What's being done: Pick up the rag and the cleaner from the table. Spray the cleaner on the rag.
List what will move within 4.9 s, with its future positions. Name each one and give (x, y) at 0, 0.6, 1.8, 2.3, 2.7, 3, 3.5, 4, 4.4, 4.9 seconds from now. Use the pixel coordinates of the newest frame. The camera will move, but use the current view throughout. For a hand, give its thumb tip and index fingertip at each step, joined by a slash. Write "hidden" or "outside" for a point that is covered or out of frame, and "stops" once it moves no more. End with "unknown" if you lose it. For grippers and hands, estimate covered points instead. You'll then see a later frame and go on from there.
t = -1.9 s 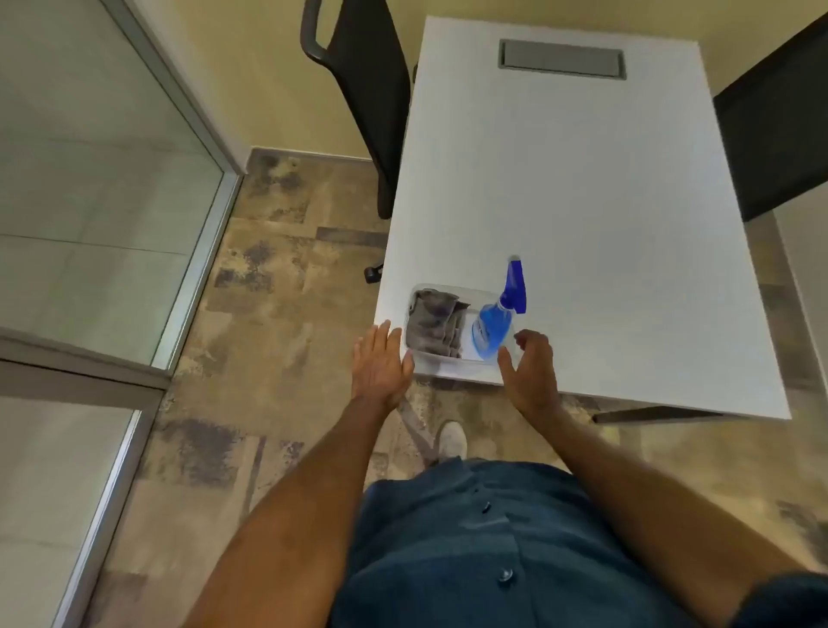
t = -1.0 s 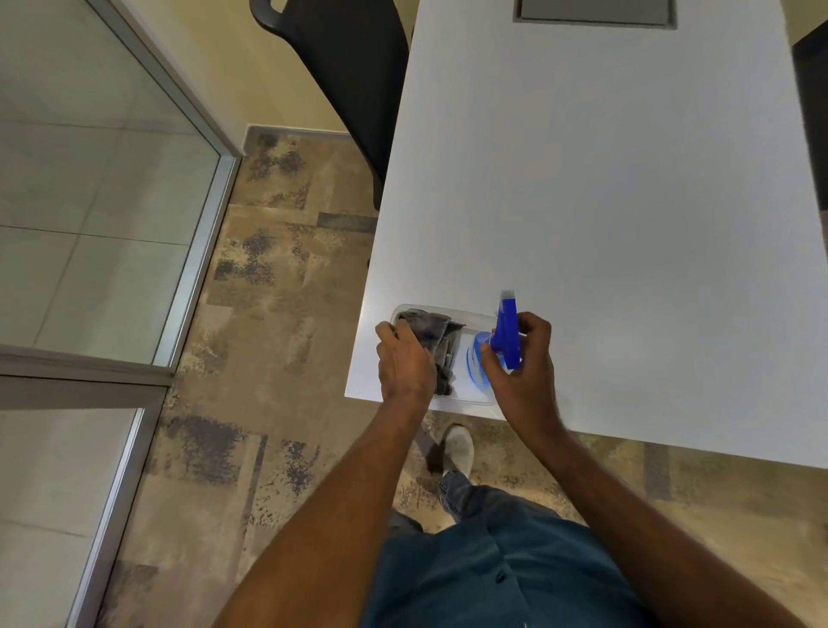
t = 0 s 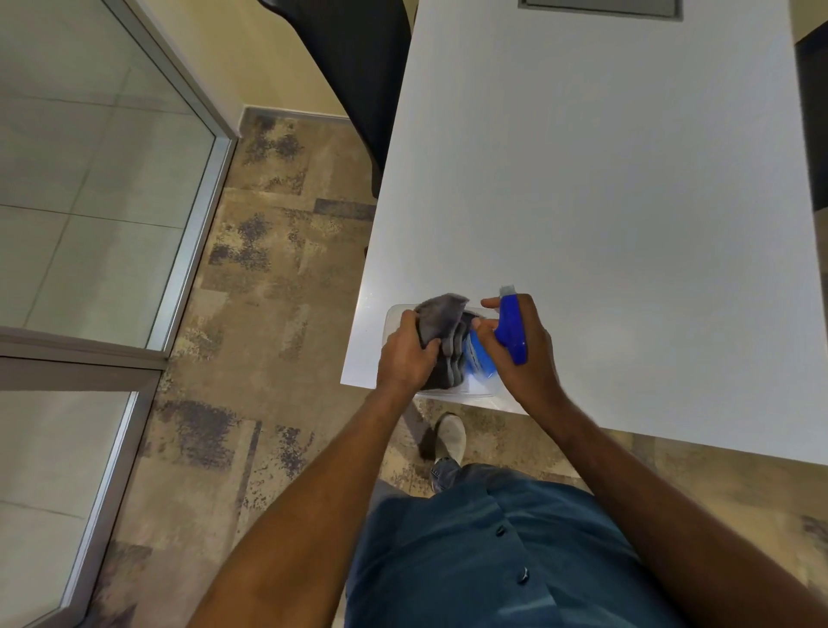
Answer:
gray folded rag: (442, 339) (391, 291) (346, 324) (348, 335) (346, 320) (347, 315) (348, 298) (348, 296) (352, 288) (363, 304)
blue spray cleaner bottle: (497, 342) (488, 335) (425, 405) (450, 450) (479, 471) (486, 461) (478, 469) (506, 439) (510, 445) (514, 349)
left hand: (436, 333)/(418, 318) (354, 289)/(378, 280) (217, 327)/(322, 296) (290, 307)/(291, 291) (243, 291)/(292, 280) (260, 284)/(295, 279) (260, 263)/(298, 257) (256, 260)/(301, 250) (260, 254)/(305, 245) (285, 266)/(328, 259)
right hand: (480, 325)/(493, 305) (471, 291)/(472, 285) (388, 344)/(404, 351) (388, 369)/(409, 375) (402, 365)/(422, 386) (415, 353)/(431, 372) (392, 382)/(404, 374) (437, 337)/(446, 353) (453, 344)/(460, 358) (496, 297)/(515, 302)

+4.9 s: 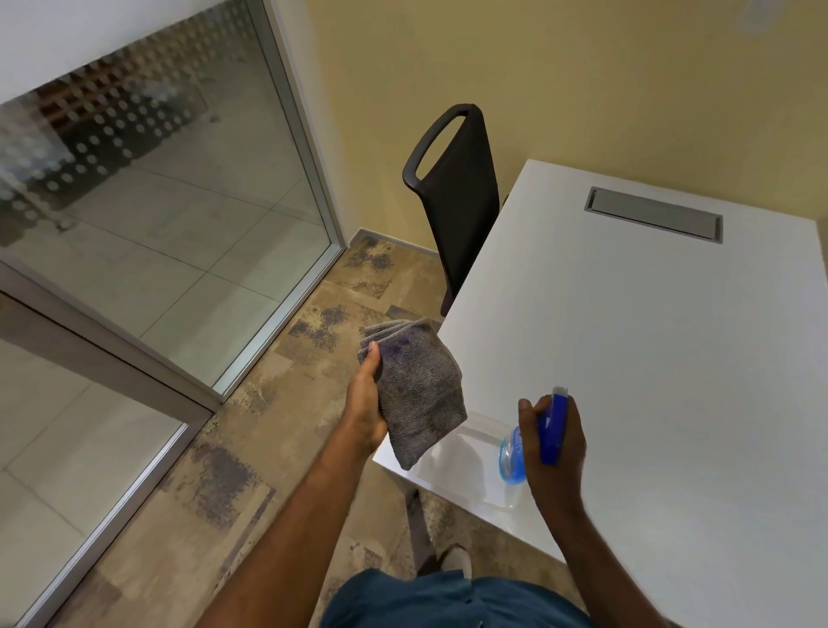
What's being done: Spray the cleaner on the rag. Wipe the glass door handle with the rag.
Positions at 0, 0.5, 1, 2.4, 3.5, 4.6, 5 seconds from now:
gray folded rag: (418, 390) (425, 398) (405, 408) (107, 499) outside outside outside
blue spray cleaner bottle: (528, 445) (513, 455) (511, 455) (333, 533) hidden hidden hidden
left hand: (377, 344)/(407, 347) (386, 352)/(419, 357) (366, 360)/(400, 366) (61, 436)/(101, 429) outside outside outside
right hand: (523, 406)/(537, 415) (504, 425)/(520, 426) (499, 434)/(525, 419) (138, 463)/(155, 455) outside outside outside

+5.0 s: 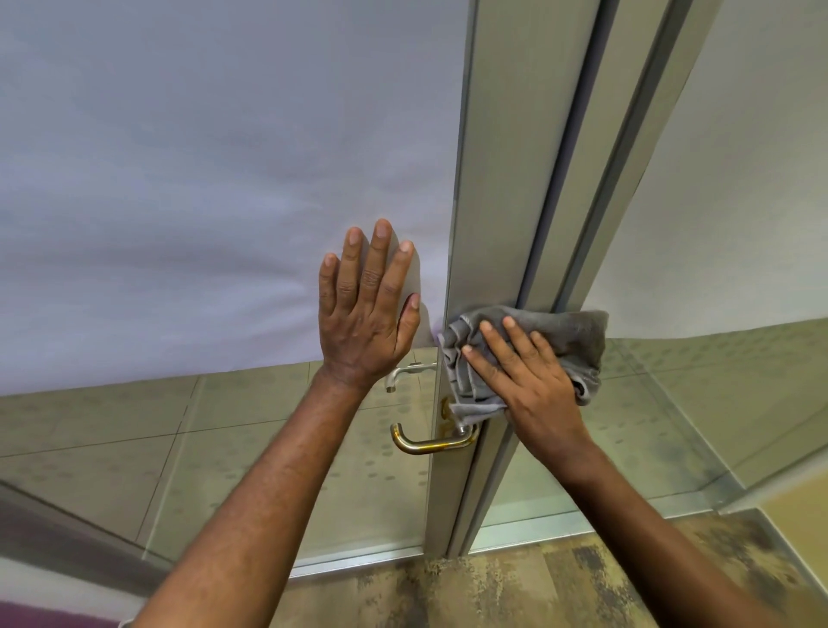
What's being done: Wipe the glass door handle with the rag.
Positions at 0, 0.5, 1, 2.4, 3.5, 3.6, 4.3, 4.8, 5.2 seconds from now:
gray folded rag: (520, 357) (496, 393) (524, 357) (455, 444) (461, 466) (454, 464) (442, 442) (434, 454) (437, 439)
right hand: (508, 370)/(477, 338) (495, 421)/(454, 385) (524, 371)/(495, 331) (456, 493)/(466, 420) (443, 525)/(447, 440) (441, 512)/(439, 437) (386, 442)/(398, 424) (404, 482)/(403, 425) (379, 432)/(404, 428)

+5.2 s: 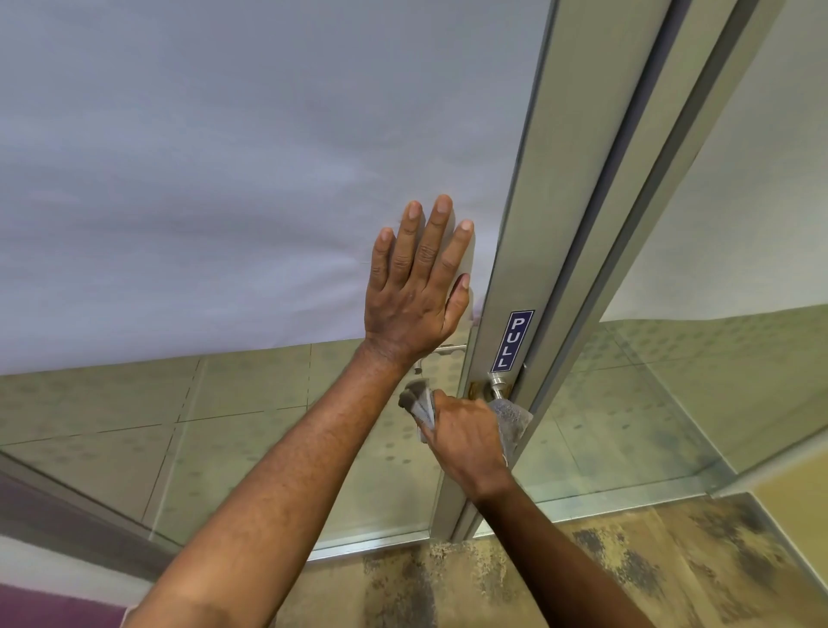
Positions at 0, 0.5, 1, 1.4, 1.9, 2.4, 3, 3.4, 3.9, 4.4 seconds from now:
gray folded rag: (468, 417) (466, 424) (468, 432) (486, 421) (483, 432) (468, 443) (540, 403) (506, 407) (491, 471) (511, 407)
right hand: (412, 410)/(433, 407) (423, 423)/(437, 407) (443, 459)/(431, 410) (466, 431)/(481, 400) (523, 407)/(492, 400) (516, 412)/(495, 413) (541, 393)/(565, 373) (513, 436)/(525, 383) (498, 450)/(502, 438) (515, 411)/(539, 372)

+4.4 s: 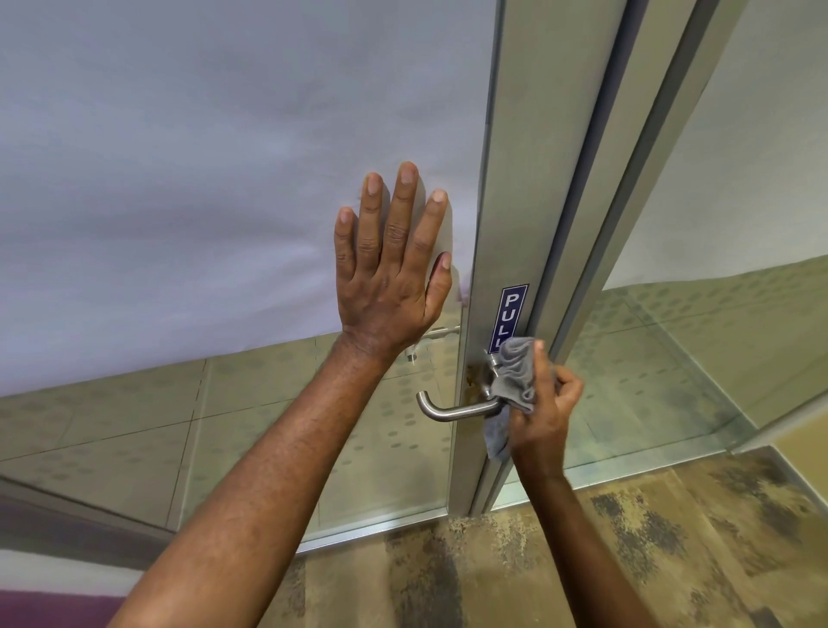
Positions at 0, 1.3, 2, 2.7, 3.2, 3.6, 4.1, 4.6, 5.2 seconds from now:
gray folded rag: (511, 388) (513, 413) (489, 451) (508, 405) (451, 452) (435, 449) (450, 416) (463, 387) (457, 410)
left hand: (432, 244)/(416, 187) (433, 243)/(418, 187) (431, 244)/(416, 189) (429, 244)/(416, 188) (434, 250)/(423, 198) stops
right hand: (516, 392)/(538, 349) (520, 393)/(538, 380) (500, 433)/(501, 424) (502, 411)/(516, 394) (464, 437)/(482, 426) (451, 431)/(467, 415) (429, 441)/(453, 402) (426, 413)/(450, 375) (443, 444)/(450, 407)

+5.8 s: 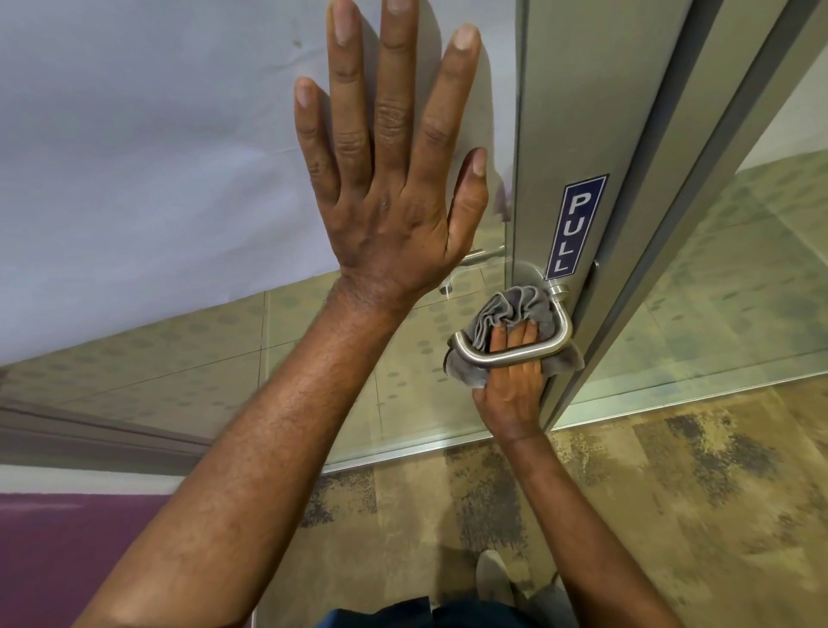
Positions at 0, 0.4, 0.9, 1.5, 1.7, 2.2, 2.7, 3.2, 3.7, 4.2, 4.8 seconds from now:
gray folded rag: (511, 331) (505, 311) (504, 327) (506, 328) (505, 319) (511, 360) (542, 396) (577, 364) (550, 359) (565, 355) (558, 357)
left hand: (456, 139)/(427, 53) (464, 142)/(442, 41) (449, 136)/(421, 43) (450, 137)/(424, 44) (454, 136)/(426, 47) (455, 151)/(432, 63) (462, 159)/(443, 61) (463, 156)/(444, 62) (461, 153)/(440, 61) (459, 153)/(441, 56) (464, 151)/(441, 63)
right hand: (485, 353)/(501, 316) (465, 338)/(484, 295) (481, 346)/(497, 317) (473, 347)/(496, 302) (463, 338)/(501, 296) (507, 390)/(498, 350) (545, 377)/(560, 355) (593, 340)/(592, 318) (535, 383)/(565, 334) (554, 382)/(547, 334) (538, 388)/(525, 343)

